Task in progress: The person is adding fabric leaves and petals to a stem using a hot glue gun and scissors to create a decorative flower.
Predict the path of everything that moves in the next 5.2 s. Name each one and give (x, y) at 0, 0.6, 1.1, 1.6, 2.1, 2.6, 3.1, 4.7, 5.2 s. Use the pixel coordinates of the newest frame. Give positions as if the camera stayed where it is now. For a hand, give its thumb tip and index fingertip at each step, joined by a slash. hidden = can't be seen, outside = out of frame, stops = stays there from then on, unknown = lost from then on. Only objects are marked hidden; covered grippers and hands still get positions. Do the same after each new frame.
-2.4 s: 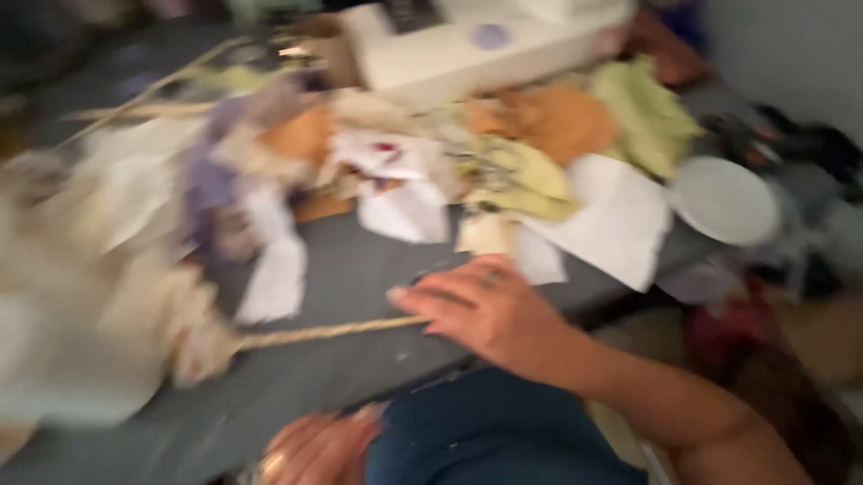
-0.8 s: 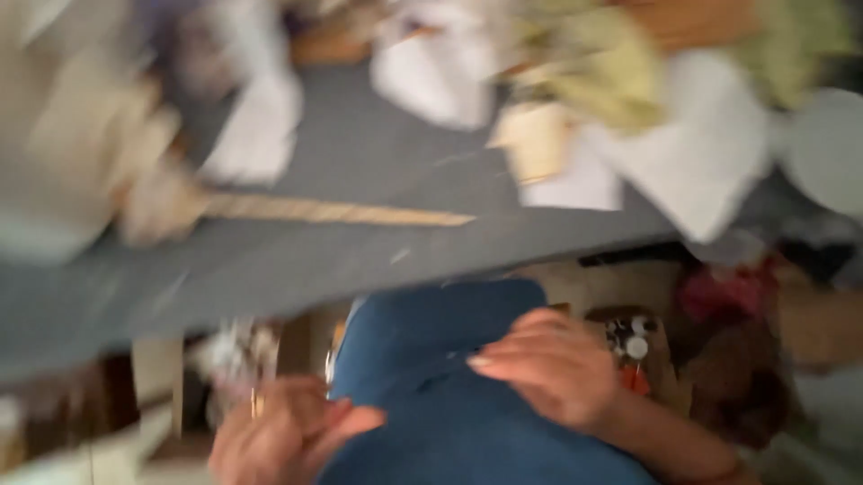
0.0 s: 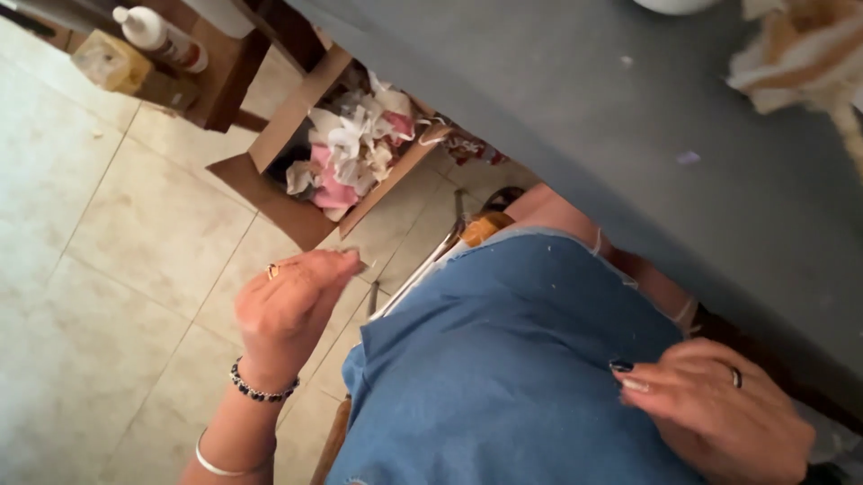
left hand: (354, 259)/(347, 257) (398, 218)/(392, 206) (453, 241)/(436, 234) (530, 245)/(533, 234) outside/(779, 385) outside (840, 405)/(736, 375) (636, 412)/(658, 412) (659, 404)/(685, 401)
right hand: (649, 407)/(616, 382) (625, 353)/(614, 302) unknown

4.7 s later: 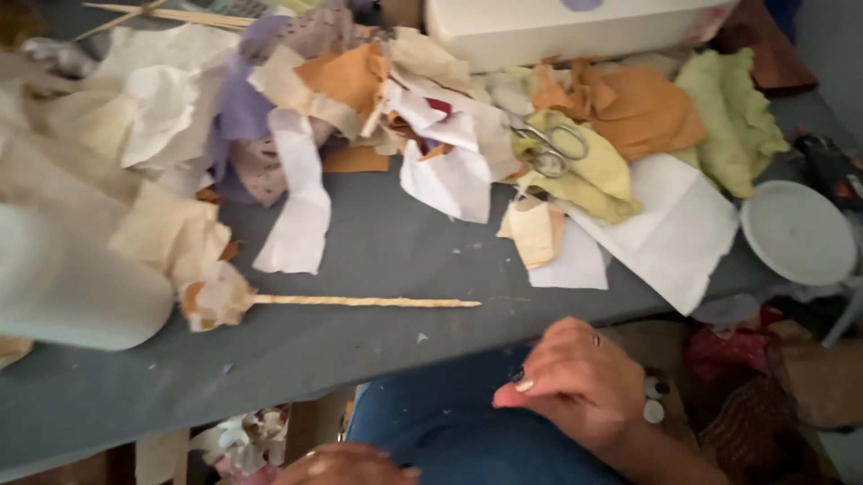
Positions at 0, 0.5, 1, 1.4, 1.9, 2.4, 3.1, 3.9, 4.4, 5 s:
fabric flower on wrapped stem: (290, 300) (290, 300) (290, 300) (290, 300) (290, 300) (290, 300) (290, 300) (273, 305) (264, 233) (290, 216)
small beige fabric petal: hidden hidden hidden hidden (502, 230) (451, 240) (359, 382) (236, 424) (95, 353) (156, 374)
left hand: outside/(418, 478) (391, 482)/(420, 455) outside/(394, 479) (409, 444)/(403, 417) (396, 447)/(397, 430) (406, 378)/(403, 333) (345, 405)/(356, 371) (252, 423)/(258, 401) (150, 343)/(176, 288) (244, 351)/(237, 296)
right hand: (490, 403)/(524, 382) (556, 385)/(547, 381) (546, 274)/(536, 223) (562, 226)/(547, 203) (510, 218)/(481, 204) (492, 230)/(501, 191) (387, 379)/(374, 333) (350, 305)/(341, 299) (362, 301)/(353, 279) (361, 279)/(346, 255)

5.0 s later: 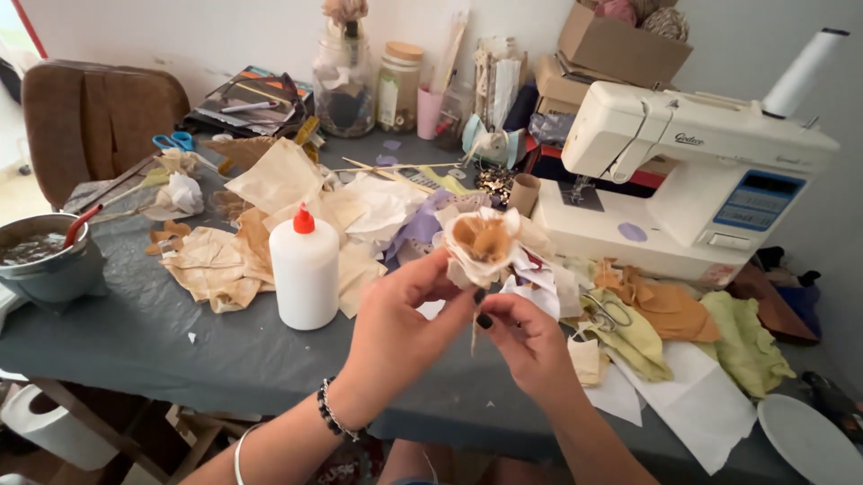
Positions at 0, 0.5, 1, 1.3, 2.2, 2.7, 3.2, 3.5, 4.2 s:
fabric flower on wrapped stem: (480, 263) (497, 263) (509, 264) (523, 275) (506, 326) (542, 335) stops
small beige fabric petal: (458, 273) (443, 285) (432, 294) (476, 309) stops
large metal scissors: (603, 310) (603, 310) (603, 310) (603, 310) (603, 310) (603, 310) (601, 311) (633, 296) (741, 248)
rounded light green fabric piece: (631, 337) (631, 337) (631, 337) (631, 337) (631, 337) (631, 337) (631, 337) (623, 324) (682, 278)
left hand: (470, 293)/(482, 266) (468, 290)/(464, 206) (425, 302)/(429, 260) (461, 317)/(466, 276) (359, 444)/(362, 433) (508, 370)/(514, 368) (587, 305)/(579, 302) (574, 284)/(571, 292) (621, 227)/(625, 227)
right hand: (487, 320)/(478, 307) (481, 310)/(475, 302) (548, 316)/(541, 307) (572, 346)/(564, 332) (516, 354)/(508, 338) (538, 369)/(526, 348) (611, 328)/(616, 305) (629, 302)/(616, 293) (723, 272)/(734, 256)

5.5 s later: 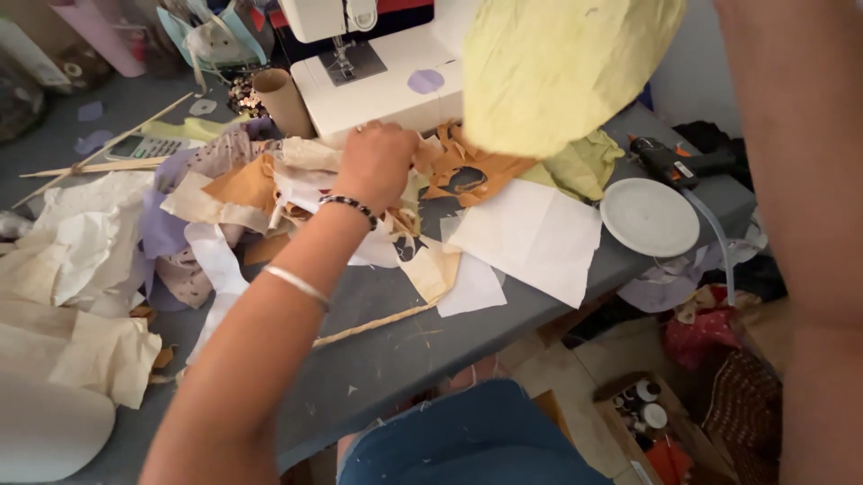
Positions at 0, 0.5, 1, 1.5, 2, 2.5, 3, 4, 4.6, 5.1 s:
large metal scissors: hidden (589, 35) (486, 65) (536, 54) (450, 25) outside outside hidden (510, 33) (617, 15)
rounded light green fabric piece: (566, 67) (527, 186) stops
frayed light green fabric piece: hidden (422, 169) (422, 169) (415, 134) (434, 118) (421, 91) (405, 56) (412, 57) (367, 136) (300, 146)
orange fabric piece with cutouts: (465, 164) (447, 132) (468, 137) (459, 149) (459, 149) (459, 149) hidden hidden hidden hidden
left hand: (398, 158)/(405, 158) (380, 127)/(398, 124) (403, 133)/(411, 114) (385, 91)/(396, 85) (435, 210)/(414, 127) (402, 189)/(417, 167) (347, 81)/(296, 44) (319, 90)/(332, 83) (315, 98)/(335, 72) (125, 114)/(198, 36)
right hand: (569, 28)/(584, 12) (554, 52)/(566, 43) (481, 107)/(487, 93) (488, 69)/(508, 54) (442, 38)/(440, 31) unknown

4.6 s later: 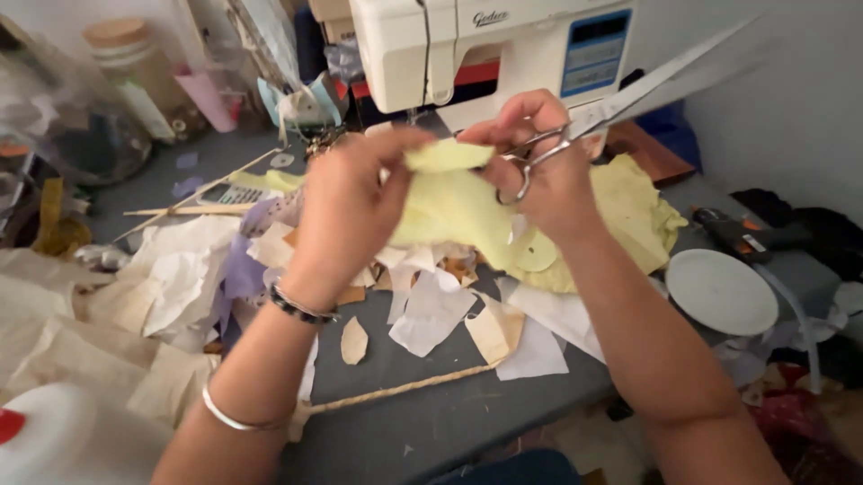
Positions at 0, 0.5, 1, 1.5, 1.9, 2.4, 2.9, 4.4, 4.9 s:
large metal scissors: (593, 119) (723, 123) (782, 481) (626, 480) (633, 465) (632, 477) (603, 437) outside (628, 374)
frayed light green fabric piece: (456, 202) (439, 221) outside outside outside outside outside outside (472, 399)
left hand: (413, 167)/(433, 147) (316, 195)/(384, 141) outside outside outside outside outside outside outside/(444, 445)
right hand: (466, 163)/(501, 123) (551, 178)/(605, 139) outside/(681, 472) outside outside outside outside outside/(620, 484) (569, 425)/(582, 403)

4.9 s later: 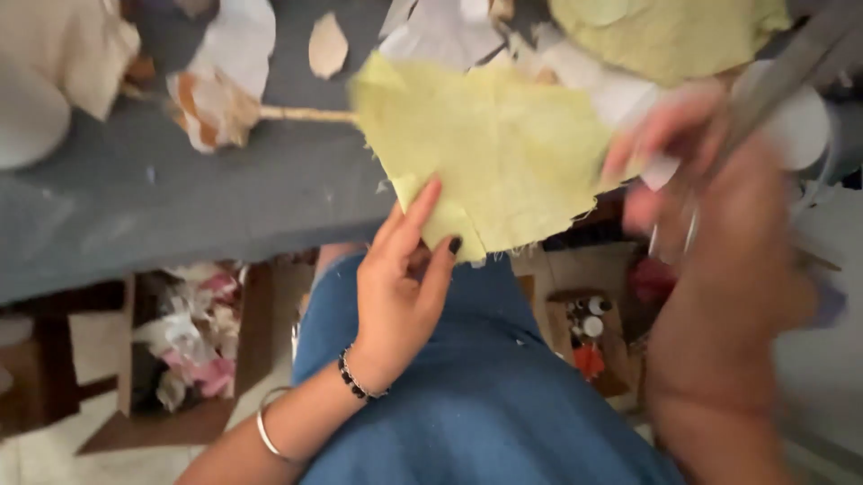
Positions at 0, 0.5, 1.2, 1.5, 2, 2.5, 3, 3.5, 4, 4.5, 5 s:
large metal scissors: (742, 121) (598, 220) (583, 224) (587, 218) (563, 325) (521, 297) (518, 295) (514, 293) (507, 301) (484, 297) (465, 293)
frayed light green fabric piece: (479, 151) (481, 167) (471, 168) (472, 164) (483, 158) (487, 155) (481, 160) (476, 163) (458, 169) (442, 177) (416, 184)
left hand: (448, 245)/(437, 186) (447, 265)/(454, 233) (430, 269)/(429, 238) (442, 276)/(440, 240) (475, 262)/(473, 225) (487, 260)/(479, 219) (492, 260)/(480, 218) (486, 259)/(469, 211) (465, 268)/(452, 216) (440, 278)/(432, 229) (408, 286)/(395, 234)
right hand: (614, 180)/(644, 157) (496, 293)/(525, 283) (473, 270)/(512, 267) (478, 266)/(513, 264) (561, 407)/(530, 348) (541, 396)/(523, 359) (510, 391)/(499, 356) (505, 381)/(502, 358) (499, 387)/(506, 363) (494, 386)/(495, 356) (476, 377)/(489, 353)

